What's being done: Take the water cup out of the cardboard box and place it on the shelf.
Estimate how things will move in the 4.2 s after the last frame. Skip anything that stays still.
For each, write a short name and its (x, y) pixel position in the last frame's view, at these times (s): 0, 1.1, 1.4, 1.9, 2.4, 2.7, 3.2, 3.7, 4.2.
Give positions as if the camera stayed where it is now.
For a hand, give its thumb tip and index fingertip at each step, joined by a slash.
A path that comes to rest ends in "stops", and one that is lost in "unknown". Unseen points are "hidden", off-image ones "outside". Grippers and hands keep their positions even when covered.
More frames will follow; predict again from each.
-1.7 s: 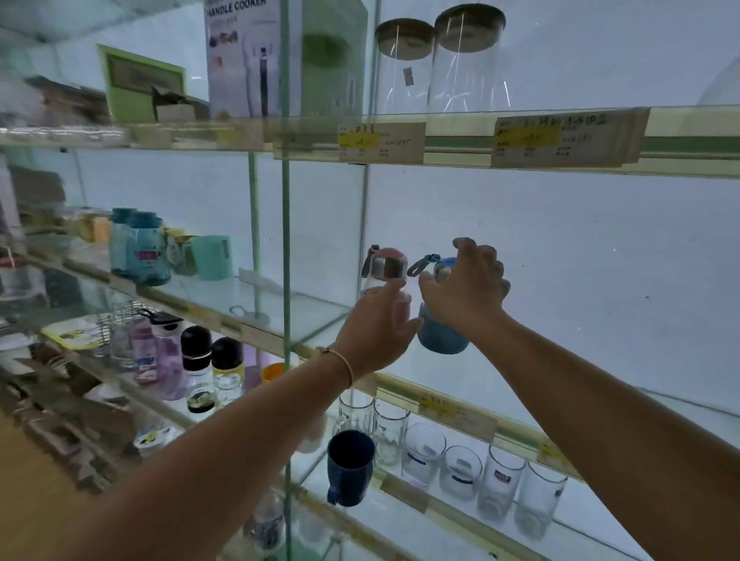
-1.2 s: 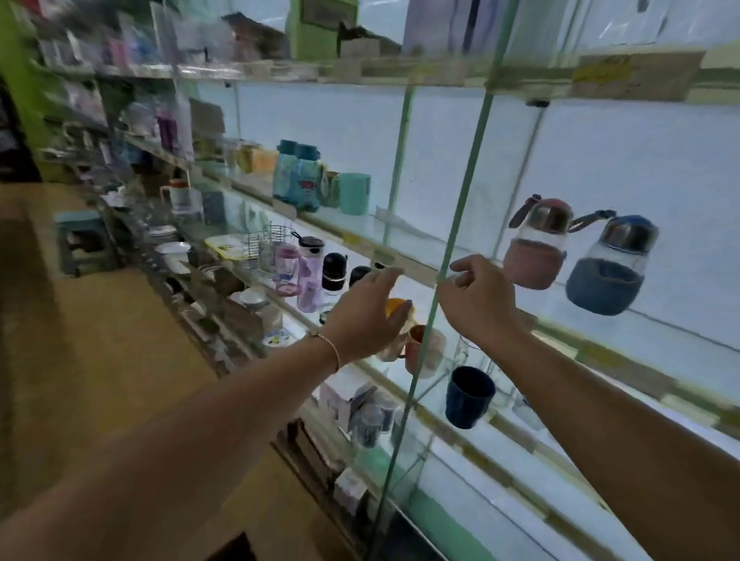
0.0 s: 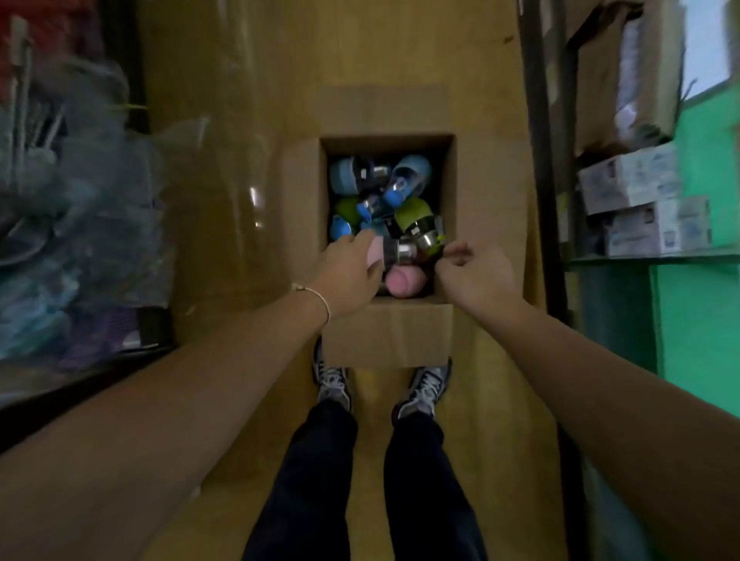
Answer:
pink-sleeved glass bottle with pink-topped lid: (390, 251) (390, 252) (386, 257) (391, 256) (441, 243) (607, 131) hidden hidden hidden
left hand: (379, 264)/(371, 239) (385, 268)/(376, 239) (381, 276)/(371, 245) (387, 280)/(372, 247) (442, 285)/(404, 210) (577, 247)/(512, 92) unknown
right hand: (441, 260)/(442, 253) (403, 243)/(403, 251) (399, 247)/(401, 244) (407, 249)/(411, 251) (455, 219)/(465, 223) (733, 11)/(668, 71) unknown

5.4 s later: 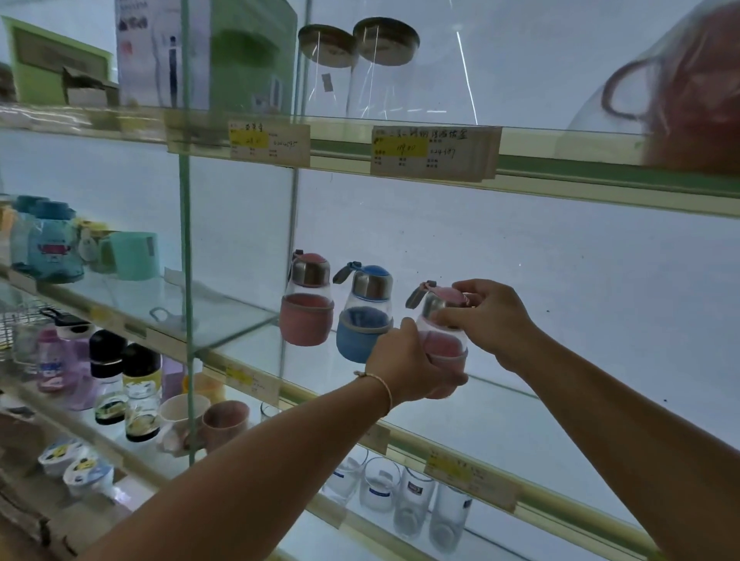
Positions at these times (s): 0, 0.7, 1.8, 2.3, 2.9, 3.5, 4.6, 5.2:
pink-sleeved glass bottle with pink-topped lid: (443, 340) (441, 332) (430, 332) stops
left hand: (472, 374)/(432, 337) (467, 374)/(427, 333) (41, 420)/(31, 398) outside outside outside outside outside
right hand: (432, 315)/(447, 292) (433, 310)/(445, 289) (63, 388)/(103, 343) outside outside outside outside outside

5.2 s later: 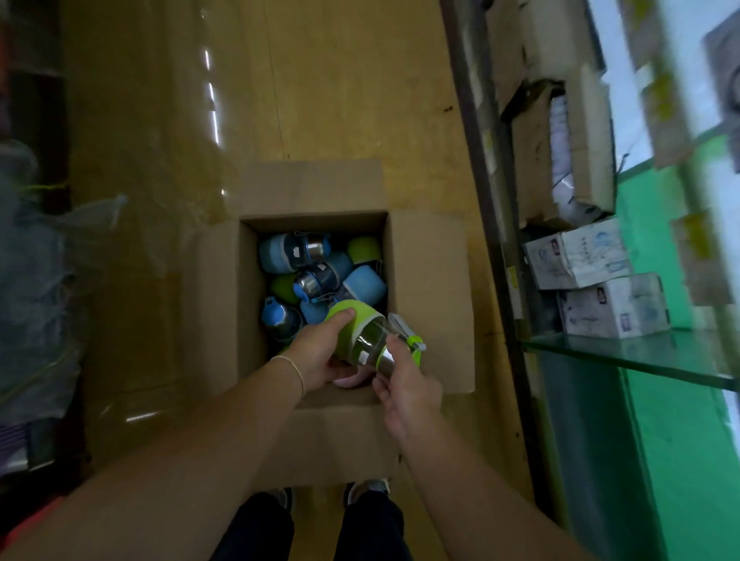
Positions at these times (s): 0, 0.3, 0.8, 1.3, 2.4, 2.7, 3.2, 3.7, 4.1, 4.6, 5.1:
green-sleeved glass bottle: (368, 337) (402, 317) hidden hidden hidden hidden hidden hidden hidden hidden hidden
left hand: (356, 311)/(353, 327) (372, 278)/(375, 309) unknown
right hand: (384, 340)/(386, 356) (435, 321)/(444, 347) unknown

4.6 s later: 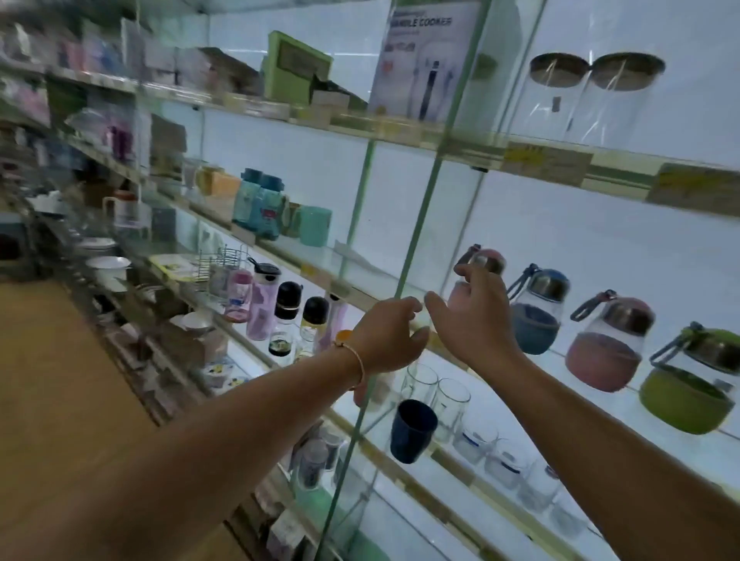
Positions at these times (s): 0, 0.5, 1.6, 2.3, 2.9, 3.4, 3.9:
left hand: (427, 326)/(423, 309) (203, 377)/(188, 393) outside outside outside outside outside
right hand: (429, 291)/(453, 267) (220, 367)/(246, 348) outside outside outside outside outside

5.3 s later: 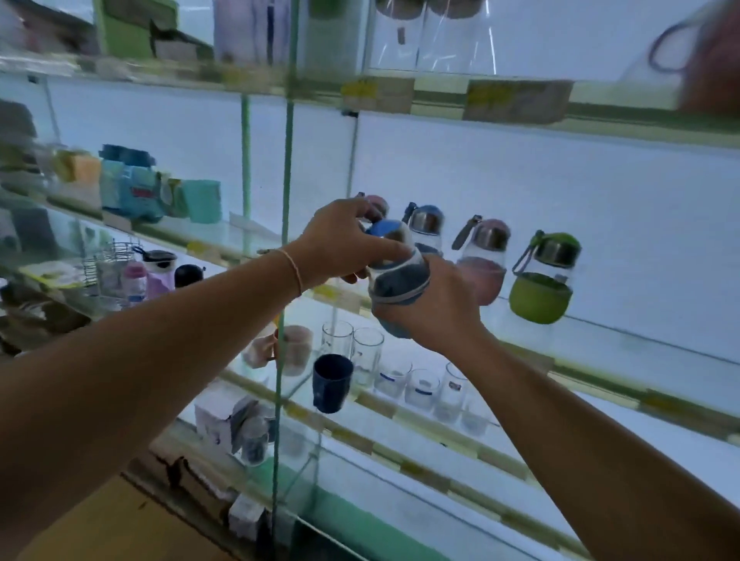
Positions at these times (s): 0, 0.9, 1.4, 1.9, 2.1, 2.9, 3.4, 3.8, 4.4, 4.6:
blue-sleeved glass bottle: (397, 275) (645, 305) (640, 297) (640, 297) (638, 297) (630, 291) hidden hidden hidden hidden
left hand: (411, 249)/(385, 229) (673, 283)/(643, 257) (665, 279)/(639, 260) (663, 278)/(638, 260) (662, 281)/(639, 239) (440, 216)/(428, 217) (155, 217)/(152, 207) outside outside outside
right hand: (373, 299)/(401, 274) (602, 317)/(636, 303) (598, 303)/(622, 297) (594, 303)/(623, 301) (599, 305)/(633, 302) (427, 242)/(457, 217) (180, 265)/(217, 223) (28, 309)/(66, 266) outside/(5, 423) outside/(10, 494)

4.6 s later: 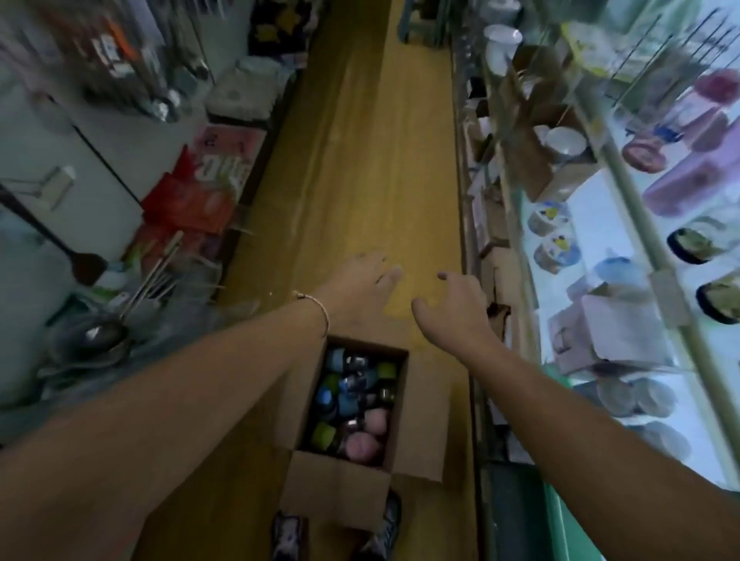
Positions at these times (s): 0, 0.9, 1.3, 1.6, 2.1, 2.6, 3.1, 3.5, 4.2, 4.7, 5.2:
pink-sleeved glass bottle with steel lid: (363, 446) (363, 446) (364, 444) (364, 446) (360, 445) (370, 423) (398, 397) (420, 384) (579, 325) hidden hidden
left hand: (398, 268)/(384, 254) (359, 420)/(350, 421) (362, 431)/(350, 428) (374, 439)/(359, 438) (374, 434)/(362, 435) (377, 411)/(362, 413) (402, 390)/(385, 391) (422, 385)/(404, 379) (596, 362)/(544, 303) unknown
right hand: (414, 296)/(440, 273) (361, 435)/(372, 429) (369, 447)/(370, 453) (363, 438)/(363, 439) (367, 432)/(364, 437) (378, 406)/(370, 420) (403, 375)/(400, 387) (423, 365)/(424, 373) (578, 298)/(583, 303) unknown

